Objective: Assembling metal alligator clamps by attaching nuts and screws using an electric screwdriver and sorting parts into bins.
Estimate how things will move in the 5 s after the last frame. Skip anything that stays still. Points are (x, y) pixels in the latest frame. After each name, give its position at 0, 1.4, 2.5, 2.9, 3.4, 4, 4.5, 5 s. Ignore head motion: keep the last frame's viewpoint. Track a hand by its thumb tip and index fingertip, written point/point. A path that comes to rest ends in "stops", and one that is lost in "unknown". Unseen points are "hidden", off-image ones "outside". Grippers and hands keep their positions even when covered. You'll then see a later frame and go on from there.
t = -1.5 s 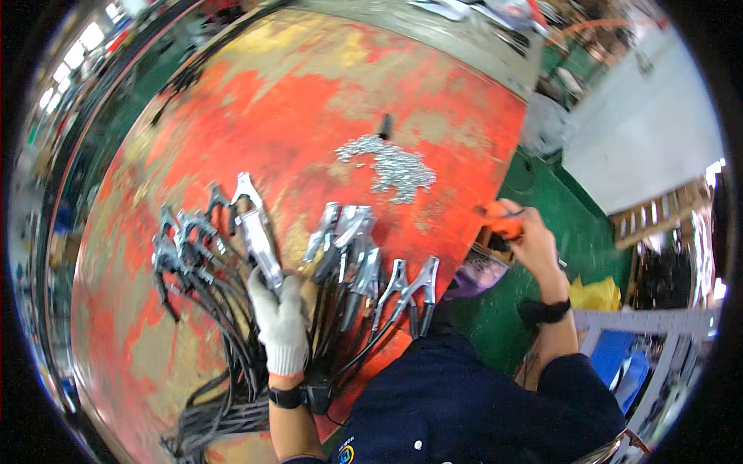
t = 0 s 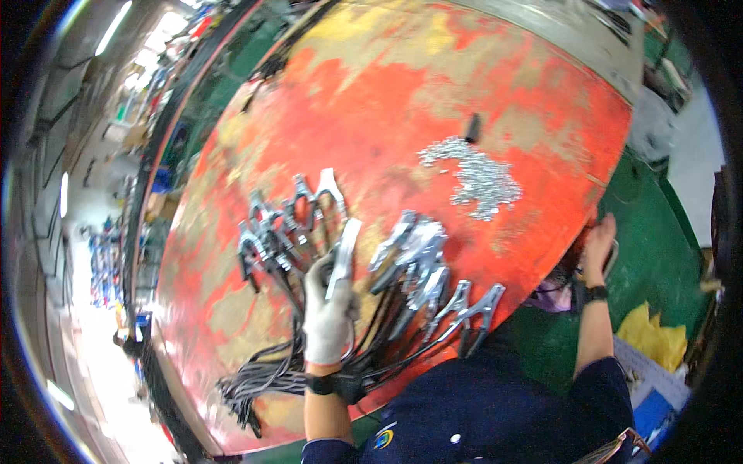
metal alligator clamp with black cable: (344, 258) (418, 302) (444, 369) (443, 362) (445, 362) (445, 355) (384, 311) (423, 325)
small silver screw: hidden hidden hidden hidden hidden hidden (505, 199) (483, 232)
left hand: (348, 282)/(333, 259) (356, 296)/(355, 273) (407, 357)/(408, 325) (407, 355)/(409, 339) (405, 355)/(409, 340) (406, 350)/(411, 333) (387, 333)/(384, 323) (389, 335)/(392, 320)
right hand: (596, 219)/(601, 212) (428, 316)/(424, 290) (447, 364)/(439, 350) (444, 378)/(432, 336) (447, 372)/(435, 332) (444, 364)/(432, 330) (512, 203)/(516, 197) (486, 231)/(489, 219)

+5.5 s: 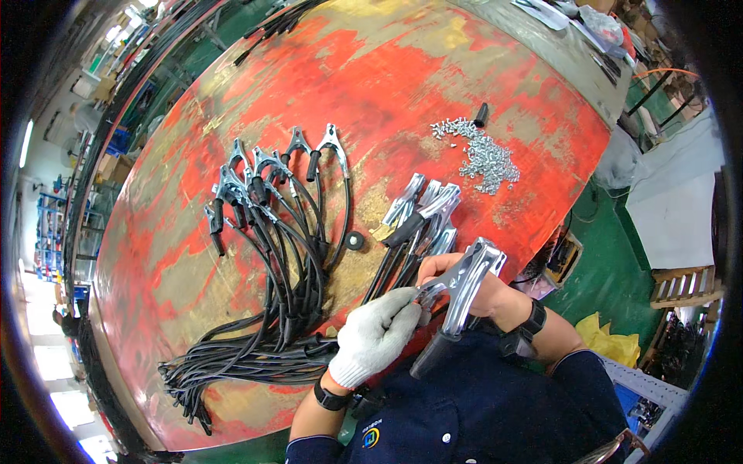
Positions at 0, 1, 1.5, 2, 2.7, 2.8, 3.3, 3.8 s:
metal alligator clamp with black cable: (462, 299) (359, 254) (408, 257) (427, 251) stops
small silver nut: hidden (507, 189) (491, 195) (392, 275) (392, 277) (393, 277) (393, 278) hidden
left hand: (414, 308)/(419, 293) (374, 277)/(375, 263) (384, 284)/(392, 268) (397, 285)/(390, 258) stops
right hand: (428, 285)/(421, 287) (508, 195)/(513, 193) (492, 205)/(494, 198) (405, 278)/(399, 266) (400, 282)/(400, 268) (403, 279)/(400, 265) (404, 281)/(401, 270) (419, 289)/(406, 274)

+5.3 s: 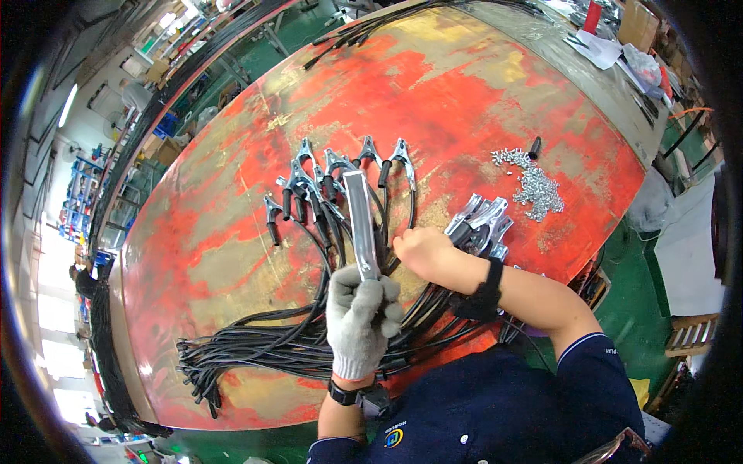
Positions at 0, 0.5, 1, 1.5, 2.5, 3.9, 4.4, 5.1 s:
orange electric screwdriver: hidden hidden hidden (600, 246) (612, 281) (593, 283) (578, 295) (541, 219)
round black nut holder: hidden (421, 261) hidden hidden hidden (399, 266) (397, 262) (480, 240)
metal alligator clamp with black cable: (361, 230) (402, 233) (399, 253) (350, 230) (396, 232) (416, 227) (411, 228) (386, 220)
left hand: (369, 281)/(369, 275) (411, 284)/(386, 253) (425, 304)/(402, 259) (418, 261)/(403, 247) (423, 277)/(415, 252) (421, 278)/(413, 248) (424, 273)/(411, 245) (385, 273)/(359, 236)
right hand: (407, 253)/(408, 248) (429, 257)/(417, 248) (426, 280)/(413, 269) (591, 258)/(602, 251) (614, 285)/(619, 277) (570, 302)/(665, 210) (542, 302)/(669, 250) (480, 264)/(489, 231)

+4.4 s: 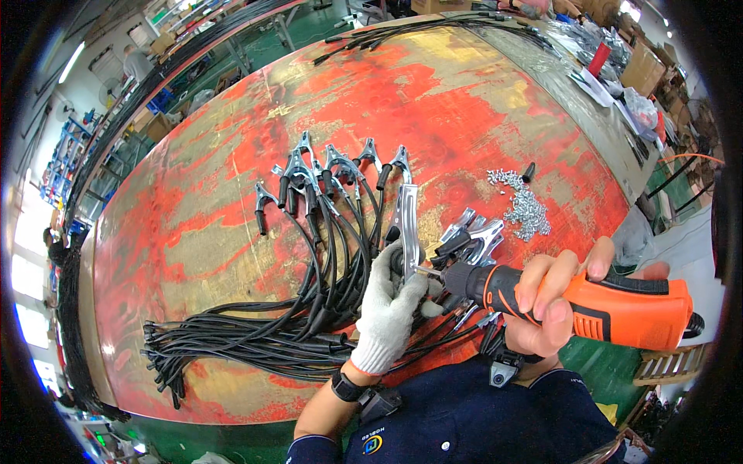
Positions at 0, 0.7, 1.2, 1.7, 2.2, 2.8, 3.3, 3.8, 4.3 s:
orange electric screwdriver: (580, 299) (546, 232) (563, 242) (591, 259) (523, 254) (492, 249) (611, 303) (603, 294) (597, 287)
round black nut holder: (396, 262) (479, 249) (529, 240) (574, 258) (469, 269) (441, 268) (418, 266) (417, 260) (409, 253)
metal alligator clamp with black cable: (407, 232) (385, 221) (263, 169) (285, 187) stops
metal alligator clamp with black cable: (471, 238) (471, 238) (471, 238) (471, 238) (439, 225) (439, 245) (438, 229) (433, 225) (425, 220)
left hand: (423, 276)/(410, 248) (386, 271)/(365, 230) (327, 214)/(303, 186) (450, 283)/(458, 259) (431, 282)/(422, 265) (443, 312)/(431, 261) (443, 282)/(430, 250) (442, 276)/(426, 245) (432, 266)/(418, 239)
right hand: (553, 301)/(659, 264) (487, 268)/(496, 238) (540, 243)/(533, 223) (588, 262)/(581, 244) (486, 270)/(489, 251) (445, 283)/(462, 223) (660, 298)/(665, 269) (598, 297)/(668, 266) (566, 292)/(655, 258)

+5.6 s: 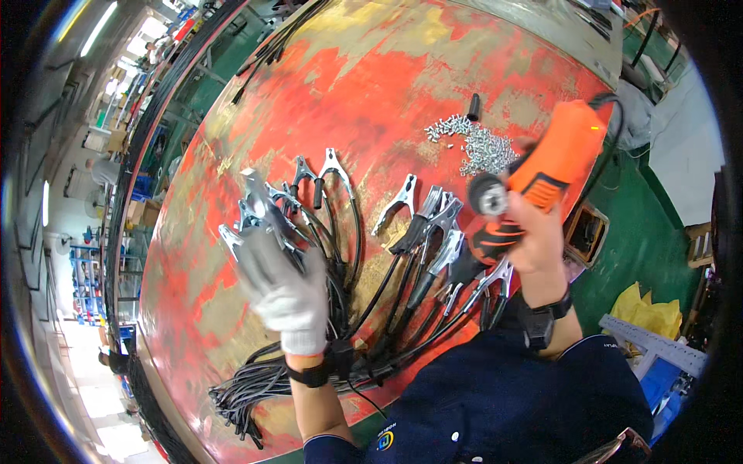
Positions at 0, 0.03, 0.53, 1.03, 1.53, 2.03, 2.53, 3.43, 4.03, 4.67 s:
orange electric screwdriver: (540, 186) (552, 184) (558, 191) (563, 193) (456, 231) (434, 236) (584, 295) (526, 315) (445, 231) (539, 186)
round black nut holder: (489, 195) (502, 191) (513, 193) (518, 196) (394, 267) (381, 270) (369, 272) (364, 265) (427, 232) (497, 193)
metal alligator clamp with black cable: (265, 206) (276, 205) (300, 217) stops
metal alligator clamp with black cable: (397, 204) (397, 204) (397, 204) (393, 190) (353, 233) (370, 255) (368, 237) (359, 232) (336, 238) (295, 223)
left hand: (320, 255)/(283, 228) (328, 249)/(293, 219) (390, 254)/(384, 222) (391, 226)/(386, 215) (358, 289)/(344, 260) (384, 316)/(374, 264) (393, 284)/(380, 250) (388, 276)/(377, 250) (347, 292)/(312, 263) (358, 254)/(358, 240)
right hand: (497, 201)/(505, 167) (514, 193)/(521, 162) (535, 195)/(538, 152) (540, 199)/(546, 152) (412, 271)/(417, 211) (392, 287)/(389, 229) (678, 274)/(692, 245) (486, 325)/(651, 255) (396, 272)/(408, 226) (515, 195)/(515, 155)

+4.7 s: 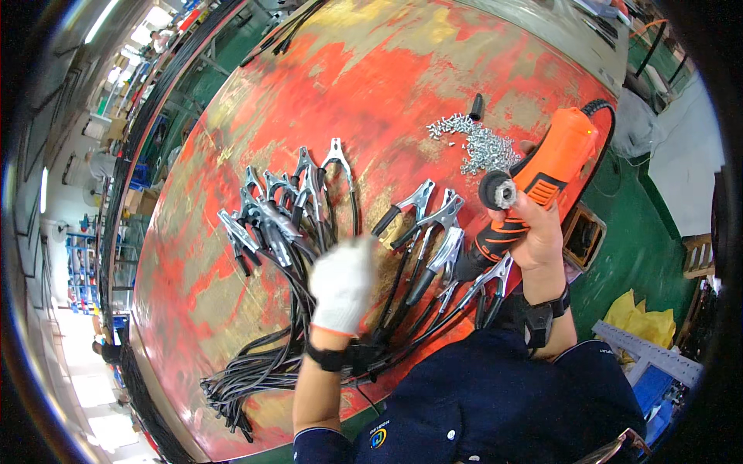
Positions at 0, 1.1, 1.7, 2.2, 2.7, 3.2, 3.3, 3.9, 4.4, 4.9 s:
orange electric screwdriver: (540, 186) (465, 214) (437, 222) (547, 246) (536, 260) (521, 283) (519, 279) (448, 205) (566, 195) (514, 206)
round black nut holder: (498, 190) (407, 250) (380, 254) (360, 256) (370, 255) (374, 254) (370, 249) (392, 234) (521, 200) (455, 241)
metal alligator clamp with black cable: (406, 206) (359, 218) (379, 227) (361, 219) (377, 222) (384, 224) (386, 216) (305, 217) (311, 212) (311, 212)
metal alligator clamp with black cable: (441, 261) (441, 261) (441, 261) (441, 261) (441, 261) (441, 261) (441, 261) (441, 261) (441, 261) (354, 213)
left hand: (357, 248)/(356, 233) (366, 275)/(352, 245) (387, 294)/(380, 250) (381, 267)/(373, 235) (393, 268)/(384, 238) (392, 261)/(382, 237) (384, 258)/(368, 233) (332, 270)/(305, 247) (429, 278)/(431, 254) (369, 266)/(363, 245)
right hand: (516, 192)/(517, 154) (428, 244)/(435, 205) (396, 266)/(401, 197) (552, 267)/(644, 169) (498, 295)/(637, 190) (442, 311)/(583, 238) (451, 312)/(590, 228) (408, 239)/(420, 192) (540, 205)/(540, 171) (475, 235)/(485, 175)

